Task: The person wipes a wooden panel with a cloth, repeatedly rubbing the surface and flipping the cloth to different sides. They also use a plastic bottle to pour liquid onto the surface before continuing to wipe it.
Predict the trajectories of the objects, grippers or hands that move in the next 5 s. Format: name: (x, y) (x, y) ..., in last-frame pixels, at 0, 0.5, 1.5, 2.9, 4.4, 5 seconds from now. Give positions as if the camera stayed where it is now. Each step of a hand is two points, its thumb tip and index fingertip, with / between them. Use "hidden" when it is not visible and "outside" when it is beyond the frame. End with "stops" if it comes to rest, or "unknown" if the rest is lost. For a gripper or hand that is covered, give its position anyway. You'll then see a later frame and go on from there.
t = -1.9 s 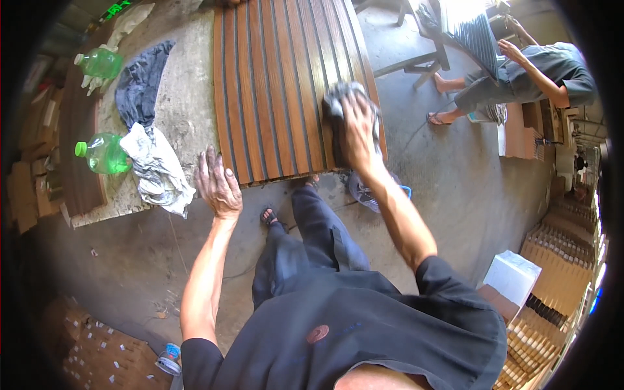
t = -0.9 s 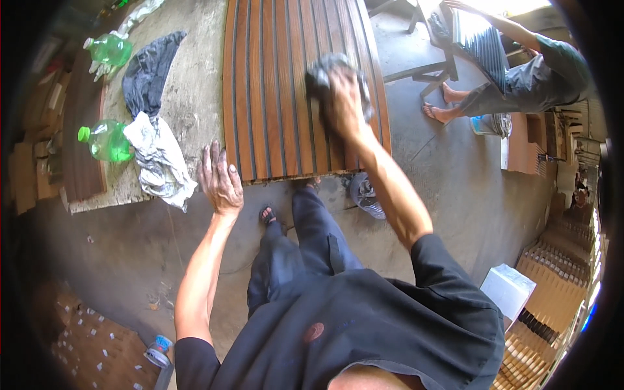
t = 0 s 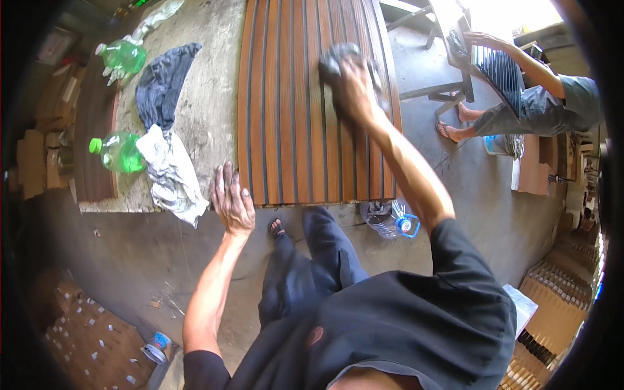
gray wiping rag: (346, 68) (336, 89) (331, 98) (383, 42) (374, 129) (352, 151)
right hand: (347, 79)/(338, 64) (329, 102)/(325, 80) (334, 105)/(330, 81) (382, 51)/(383, 36) (370, 154)/(366, 123) (341, 168)/(337, 144)

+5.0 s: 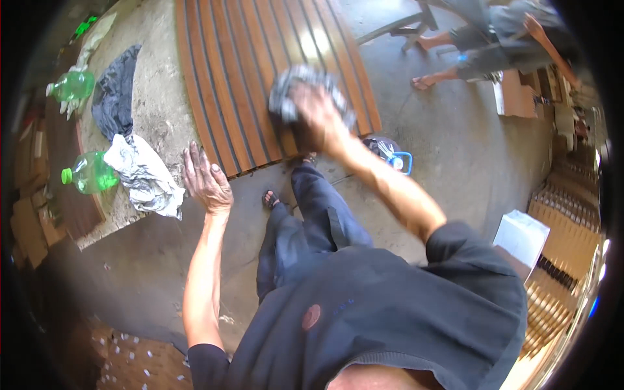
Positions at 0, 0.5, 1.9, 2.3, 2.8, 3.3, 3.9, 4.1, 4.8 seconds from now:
gray wiping rag: (306, 97) (380, 189) (351, 129) (351, 136) (340, 111) (342, 115) (364, 169) (387, 149) (354, 93)
left hand: (211, 166)/(201, 150) (211, 151)/(200, 137) (206, 165)/(195, 148) (207, 165)/(198, 149) (207, 166)/(197, 150) stops
right hand: (301, 118)/(288, 96) (399, 188)/(391, 173) (352, 130)/(349, 122) (351, 137)/(350, 125) (340, 101)/(342, 93) (345, 107)/(342, 91) (371, 175)/(371, 165) (385, 134)/(389, 133) (349, 72)/(352, 70)

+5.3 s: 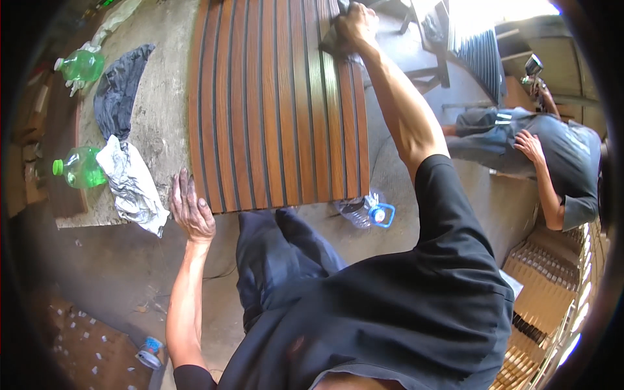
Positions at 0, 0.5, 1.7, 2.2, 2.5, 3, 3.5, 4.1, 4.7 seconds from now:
gray wiping rag: (338, 35) (344, 162) (261, 93) (273, 189) (272, 50) (256, 195) (227, 194) (204, 174) (214, 39)
left hand: (197, 200)/(190, 179) (192, 204)/(184, 183) (206, 193)/(194, 173) (207, 193)/(196, 174) (212, 192)/(201, 172) (222, 208)/(196, 178) (220, 209)/(196, 178) (221, 210)/(199, 180) (228, 218)/(205, 186)
right hand: (339, 18)/(345, 19) (346, 143)/(351, 138) (264, 78)/(269, 69) (269, 170)/(275, 167) (277, 33)/(281, 25) (255, 176)/(261, 170) (227, 182)/(230, 172) (206, 157)/(204, 150) (210, 25)/(216, 18)

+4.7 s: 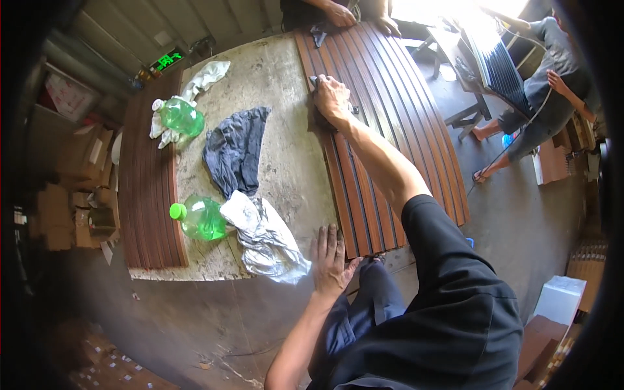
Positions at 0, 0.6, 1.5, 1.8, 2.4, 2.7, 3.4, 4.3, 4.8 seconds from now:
gray wiping rag: (321, 103) (388, 285) (363, 225) (363, 218) (400, 201) (388, 151) (413, 174) (421, 192) (410, 219)
grooved brown wooden panel: (385, 122) (385, 122) (391, 142) (387, 121) (379, 115) (387, 111) (381, 110) (374, 121) (374, 121)
left hand: (360, 258)/(339, 232) (348, 249)/(329, 222) (356, 227)/(345, 225) (374, 227)/(364, 210) (400, 206)/(406, 198) (391, 165)/(394, 155) (417, 180)/(423, 168) (425, 199)/(438, 186) (426, 224)/(436, 210)
right hand: (316, 90)/(319, 84) (387, 275)/(383, 274) (432, 182)/(441, 164) (424, 185)/(431, 167) (408, 181)/(414, 162) (418, 175)/(427, 158) (423, 181)/(428, 170) (447, 180)/(451, 169) (435, 185)/(439, 173)

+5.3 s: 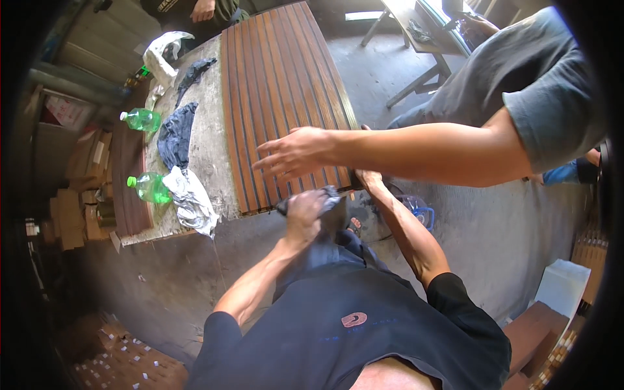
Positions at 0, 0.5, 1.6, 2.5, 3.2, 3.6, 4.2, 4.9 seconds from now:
gray wiping rag: (310, 202) (289, 225) (210, 220) (202, 215) (209, 207) (209, 210) (212, 211) (187, 211)
left hand: (316, 210)/(325, 194) (286, 218)/(286, 213) (196, 219)/(197, 215) (186, 213)/(188, 209) (189, 203)/(192, 197) (191, 205)/(197, 200) (195, 203)/(200, 198) (171, 210)/(176, 207)
right hand: (352, 148)/(358, 132) (361, 141)/(359, 133) (341, 226)/(341, 221) (320, 228)/(323, 225) (318, 232)/(320, 226) (312, 231)/(313, 227) (310, 229)/(311, 225) (315, 227)/(315, 221)

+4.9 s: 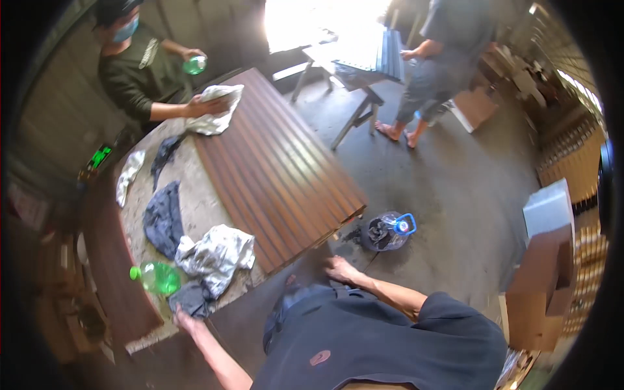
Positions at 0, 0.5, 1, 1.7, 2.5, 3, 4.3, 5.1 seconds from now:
stained white cloth: (216, 255) (216, 255) (221, 254) (217, 215) (294, 231) (302, 227) (321, 229) (292, 227)
left hand: (175, 303)/(177, 299) (179, 302)/(169, 307) (209, 258)/(193, 244) (205, 217)/(216, 203) (264, 268)/(271, 253) (274, 235)/(275, 214) (295, 249)/(294, 241) (260, 242)/(246, 229)
right hand: (325, 268)/(321, 265) (329, 269)/(327, 265) (327, 271)/(328, 265) (327, 255)/(324, 246) (332, 195)/(326, 198) (331, 194)/(321, 197) (352, 209)/(346, 200) (316, 195)/(318, 167)

